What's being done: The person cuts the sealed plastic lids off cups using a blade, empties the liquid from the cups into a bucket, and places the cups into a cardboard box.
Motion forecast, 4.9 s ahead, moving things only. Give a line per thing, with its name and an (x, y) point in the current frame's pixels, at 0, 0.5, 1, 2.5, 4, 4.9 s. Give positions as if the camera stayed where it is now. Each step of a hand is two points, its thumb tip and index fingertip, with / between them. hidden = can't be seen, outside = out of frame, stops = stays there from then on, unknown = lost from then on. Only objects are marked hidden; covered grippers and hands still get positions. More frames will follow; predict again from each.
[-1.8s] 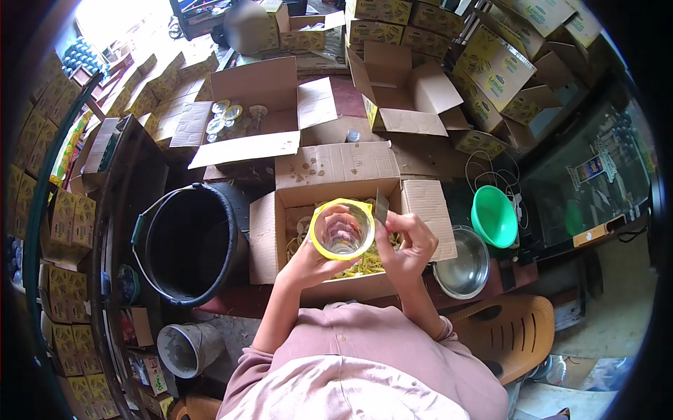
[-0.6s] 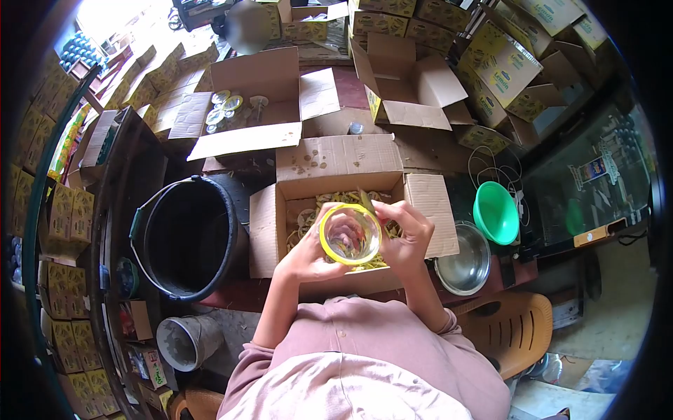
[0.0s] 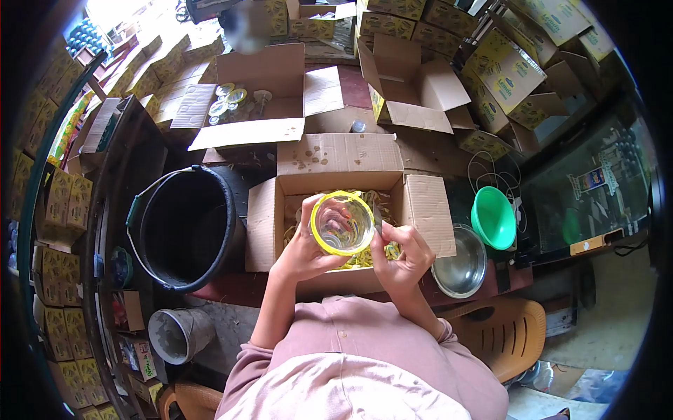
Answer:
clear plastic cup with yellow rim: (342, 224) (346, 227) (353, 233) (345, 212) (352, 215) (351, 216)
flat metal blade: (377, 218) (385, 212) (378, 209) (380, 209) (385, 198) (384, 205)
left hand: (352, 255)/(332, 195) (354, 257)/(337, 199) (358, 265)/(348, 205) (357, 240)/(347, 195) (364, 243)/(353, 199) (365, 244)/(346, 200)
right hand: (377, 233)/(381, 224) (384, 225)/(389, 216) (381, 223)/(384, 209) (380, 222)/(385, 212) (382, 217)/(388, 205) (388, 220)/(392, 210)

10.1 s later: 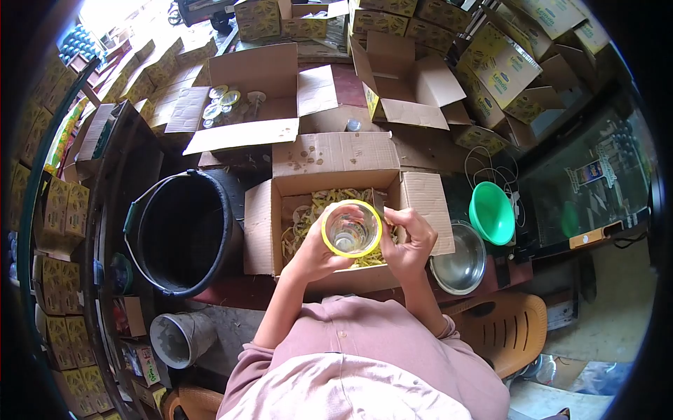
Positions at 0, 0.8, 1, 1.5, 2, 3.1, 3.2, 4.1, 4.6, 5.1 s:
clear plastic cup with yellow rim: (351, 229) (346, 228) (349, 228) (351, 234) (345, 234) (345, 232) (343, 228) (347, 231) (341, 227) (331, 221)
flat metal blade: (379, 206) (376, 209) (379, 211) (375, 208) (374, 214) (375, 214) (378, 215) (396, 204) (378, 203) (382, 212)
left hand: (356, 253)/(355, 210) (364, 253)/(344, 206) (362, 251)/(348, 207) (356, 259)/(358, 215) (360, 260)/(355, 213) (359, 260)/(343, 209) (358, 256)/(341, 207) (359, 257)/(352, 208) (350, 248)/(337, 202) (339, 238)/(326, 194)
right hand: (381, 222)/(384, 210) (378, 226)/(382, 215) (379, 227)/(383, 216) (379, 224)/(382, 215) (375, 230)/(379, 220) (378, 229)/(382, 219) (379, 230)/(384, 220) (392, 219)/(398, 212) (385, 243)/(383, 200) (383, 226)/(385, 215)

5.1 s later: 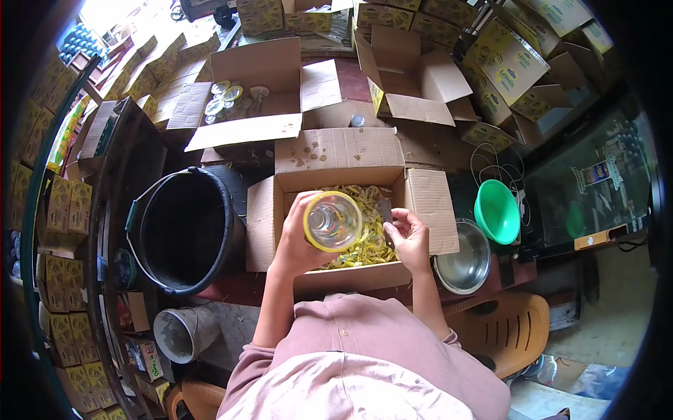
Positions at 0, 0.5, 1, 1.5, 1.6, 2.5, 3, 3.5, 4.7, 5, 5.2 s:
clear plastic cup with yellow rim: (332, 222) (236, 198) (188, 219) (236, 150) (283, 112) (354, 130) (355, 127) (362, 121) stops
flat metal blade: (386, 211) (386, 216) (378, 214) (389, 214) (392, 212) (411, 193) (406, 194) (384, 188) (389, 206) (353, 203) (299, 186)
clear plastic cup with yellow sealed lid: (258, 100) (258, 100) (258, 100) (258, 100) (258, 100) (258, 100) (258, 100) (258, 100) (252, 68) (142, 187) (144, 224)
left hand: (341, 239)/(327, 194) (204, 206)/(217, 175) (180, 228)/(180, 209) (220, 142)/(222, 132) (286, 111)/(275, 101) (355, 143)/(356, 139) (363, 139)/(357, 135) (306, 76)/(300, 70) (238, 68)/(252, 73) (142, 190)/(148, 169) (153, 227)/(142, 213)
right hand: (386, 225)/(388, 214) (385, 228)/(388, 217) (378, 228)/(382, 217) (389, 226)/(392, 219) (393, 224)/(395, 217) (411, 201)/(414, 196) (404, 202)/(408, 197) (384, 197)/(387, 191) (387, 216)/(392, 205) (352, 210)/(354, 198) (300, 197)/(298, 181)

